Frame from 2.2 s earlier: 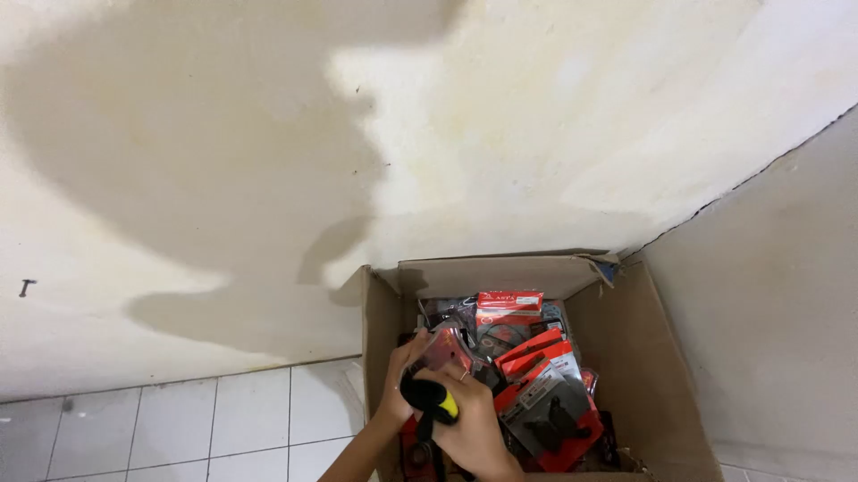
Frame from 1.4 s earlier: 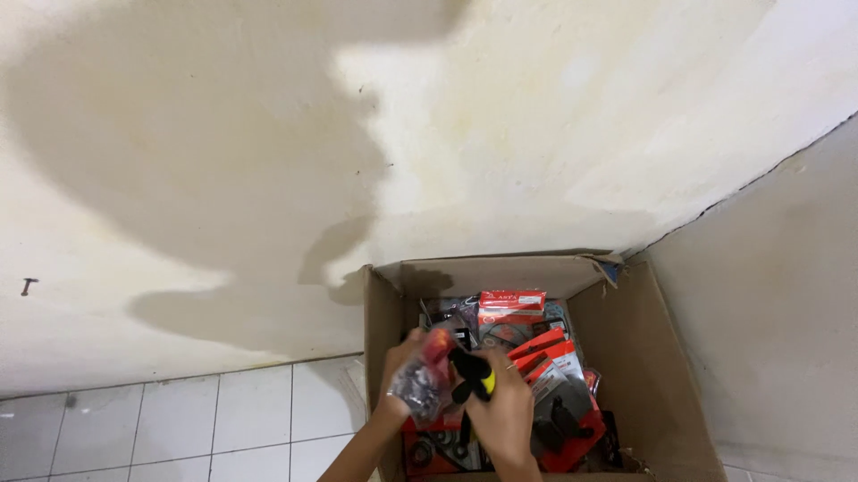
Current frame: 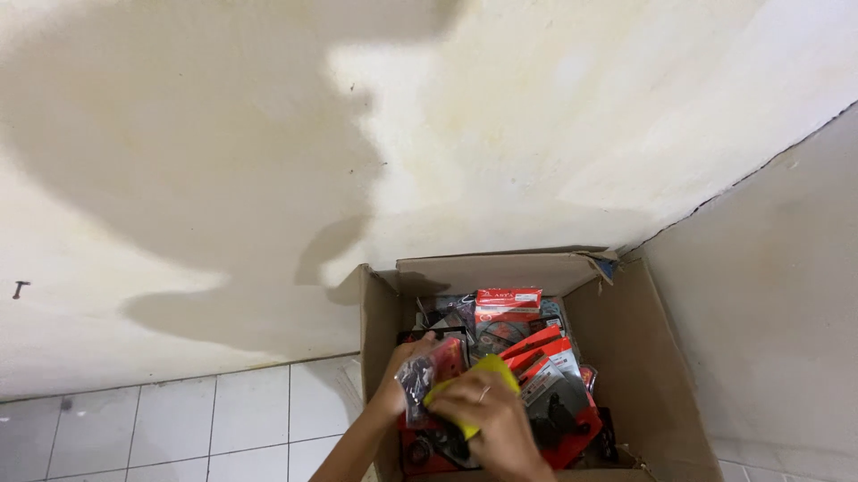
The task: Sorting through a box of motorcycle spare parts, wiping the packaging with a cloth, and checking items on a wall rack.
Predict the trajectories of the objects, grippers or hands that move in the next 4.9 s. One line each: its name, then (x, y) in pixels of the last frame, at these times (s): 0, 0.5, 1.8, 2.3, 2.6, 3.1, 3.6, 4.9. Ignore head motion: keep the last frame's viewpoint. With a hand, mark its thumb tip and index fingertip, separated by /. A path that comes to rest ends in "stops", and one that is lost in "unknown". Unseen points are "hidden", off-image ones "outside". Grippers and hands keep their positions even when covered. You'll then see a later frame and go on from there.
yellow and black cloth: (472, 390) (484, 378) (434, 427) (503, 390) (491, 406) (447, 374) (427, 425) (470, 391)
clear packet of pink rollers: (429, 376) (444, 397) (433, 362) (442, 386) (441, 365) (421, 357) (419, 358) (433, 418)
left hand: (429, 336)/(453, 349) (451, 359)/(458, 382) (417, 330)/(441, 350) (430, 341)/(453, 350) (396, 334)/(466, 322) (398, 350)/(429, 292) (359, 358)/(408, 296) (428, 363)/(457, 381)
right hand: (461, 412)/(434, 402) (487, 387)/(479, 349) (459, 443)/(429, 401) (484, 395)/(489, 365) (466, 417)/(467, 390) (463, 386)/(449, 343) (415, 426)/(414, 385) (454, 383)/(457, 369)

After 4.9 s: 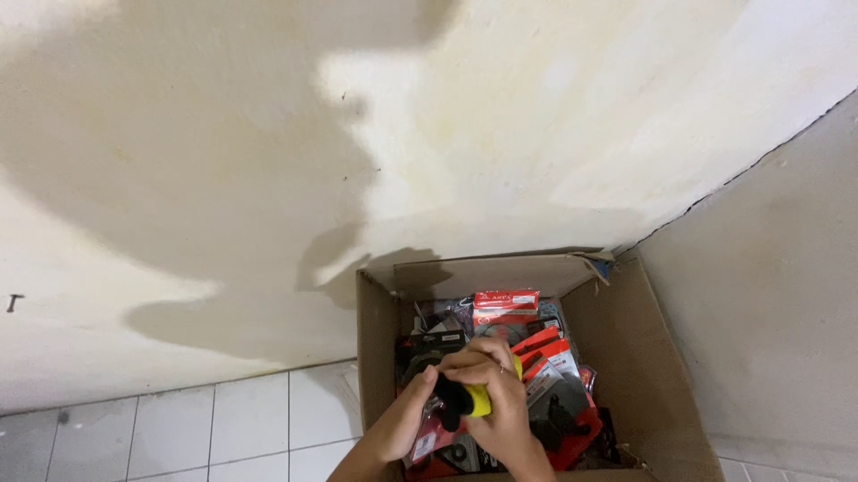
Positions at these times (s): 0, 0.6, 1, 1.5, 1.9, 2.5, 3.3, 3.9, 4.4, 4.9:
yellow and black cloth: (468, 395) (449, 420) (516, 380) (447, 408) (476, 385) (474, 376) (478, 396) (476, 379) (478, 367) (480, 371)
clear packet of pink rollers: (432, 422) (425, 367) (429, 377) (425, 361) (449, 385) (440, 423) (425, 433) (440, 411) (440, 425) (435, 420)
left hand: (426, 367)/(455, 384) (389, 345)/(423, 291) (393, 349)/(427, 302) (384, 352)/(412, 303) (407, 381)/(442, 337) (400, 394)/(438, 326) (407, 353)/(464, 333) (404, 363)/(450, 367) (416, 355)/(468, 373) (430, 367)/(463, 363)
right hand: (452, 387)/(455, 373) (426, 457)/(421, 441) (535, 354)/(533, 348) (444, 391)/(463, 380) (471, 342)/(478, 331) (456, 422)/(453, 405) (437, 454)/(433, 410) (477, 387)/(454, 357) (460, 403)/(454, 392) (483, 389)/(462, 371)

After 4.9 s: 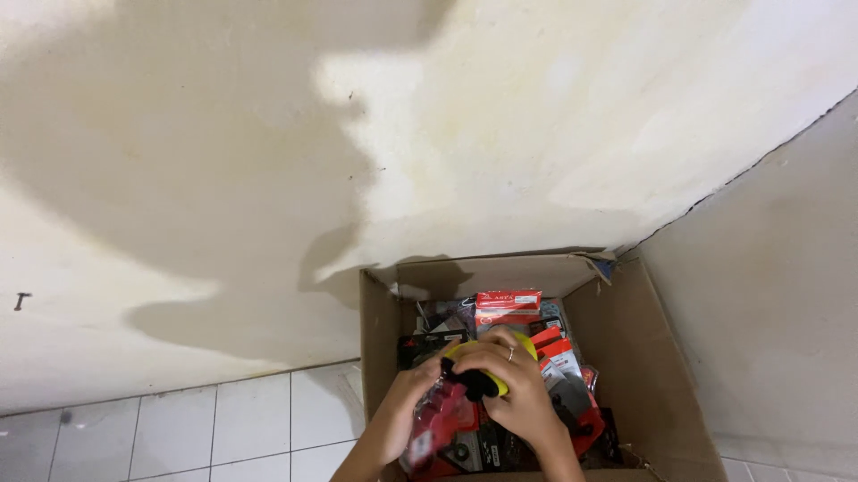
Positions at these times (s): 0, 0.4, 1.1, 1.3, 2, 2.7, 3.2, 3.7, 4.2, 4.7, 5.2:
yellow and black cloth: (483, 370) (437, 433) (485, 384) (452, 414) (487, 386) (455, 389) (451, 367) (433, 412) (447, 417) (449, 416) (463, 400)
clear packet of pink rollers: (437, 418) (417, 357) (433, 372) (424, 361) (433, 364) (458, 339) (430, 352) (403, 365) (422, 364) (420, 366) (427, 405)
left hand: (432, 365)/(465, 361) (372, 345)/(399, 295) (407, 356)/(427, 306) (381, 356)/(405, 306) (378, 334)/(428, 304) (424, 380)/(445, 318) (420, 365)/(430, 308) (355, 338)/(399, 293) (385, 332)/(428, 297) (380, 330)/(431, 298) (406, 333)/(455, 326)
right hand: (485, 388)/(465, 369) (436, 429)/(433, 403) (485, 365)/(487, 356) (441, 406)/(449, 385) (482, 388)/(491, 353) (445, 388)/(460, 348) (445, 361)/(453, 326) (443, 423)/(431, 373) (458, 421)/(445, 379) (438, 409)/(446, 374) (455, 417)/(436, 376)

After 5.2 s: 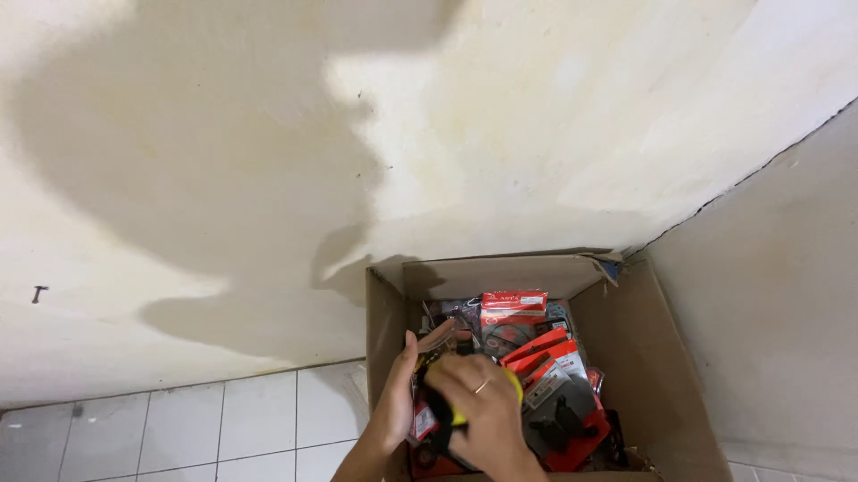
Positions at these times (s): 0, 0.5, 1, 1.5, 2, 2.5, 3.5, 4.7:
yellow and black cloth: (463, 396) (453, 416) (439, 434) (438, 436) (527, 412) (473, 399) (469, 430) (488, 408)
clear packet of pink rollers: (426, 402) (421, 357) (420, 371) (415, 360) (426, 377) (445, 414) (437, 386) (463, 348)
left hand: (406, 330)/(455, 324) (369, 328)/(426, 302) (371, 328)/(434, 306) (350, 327)/(414, 294) (374, 338)/(427, 305) (437, 343)/(484, 370) (404, 379)/(429, 323) (437, 337)/(427, 301)
right hand: (454, 413)/(435, 373) (425, 452)/(413, 406) (433, 449)/(427, 408) (438, 464)/(436, 414) (529, 381)/(532, 360) (466, 405)/(464, 372) (469, 430)/(464, 393) (492, 400)/(506, 381)

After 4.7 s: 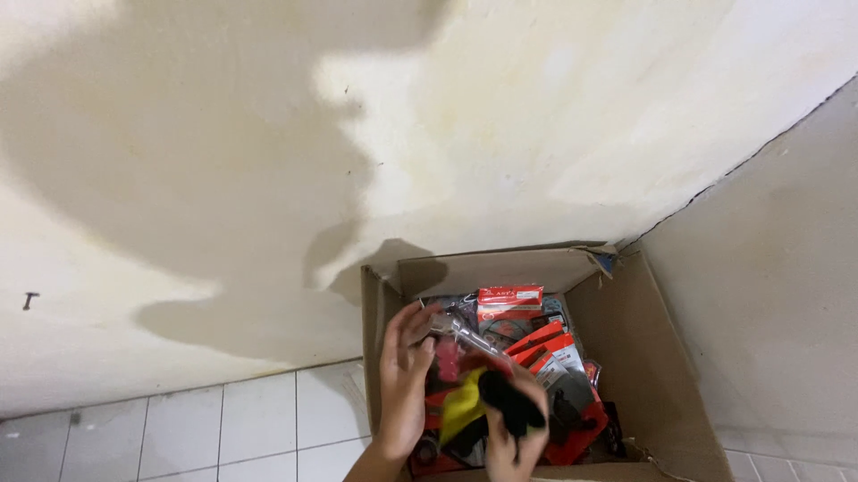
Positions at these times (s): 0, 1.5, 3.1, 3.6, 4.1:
yellow and black cloth: (485, 407) (478, 351) (464, 379) stops
clear packet of pink rollers: (459, 348) (431, 377) hidden hidden outside
left hand: (431, 338)/(421, 302) (414, 338)/(455, 327) unknown
right hand: (489, 399)/(503, 379) (441, 379)/(436, 335) unknown

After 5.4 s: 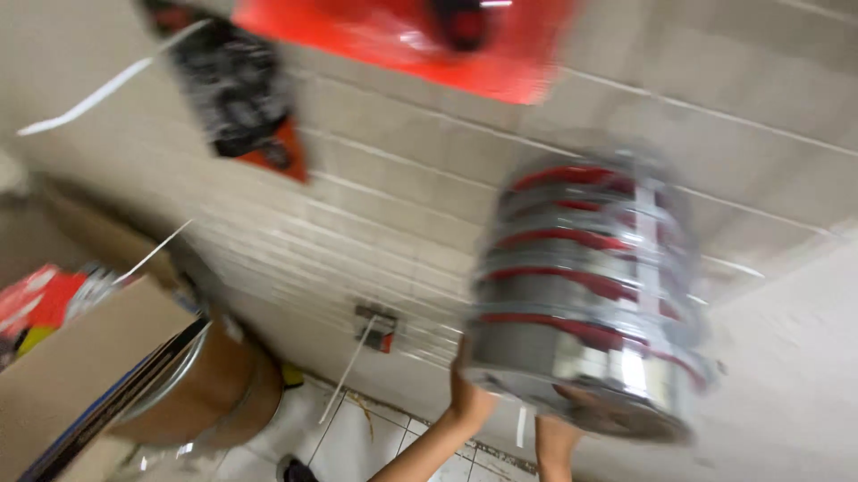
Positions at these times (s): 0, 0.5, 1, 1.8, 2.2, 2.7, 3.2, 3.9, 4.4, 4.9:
yellow and black cloth: (34, 340) (34, 340) (34, 340) (150, 336) outside outside outside (10, 196) (50, 164) (58, 162)
bunch of red brake pad packets: (54, 301) (54, 301) (54, 301) (54, 301) (54, 301) (54, 301) (54, 301) (54, 301) (54, 301) (95, 258)
small gray parts packet: hidden hidden hidden hidden hidden hidden (44, 291) outside outside outside

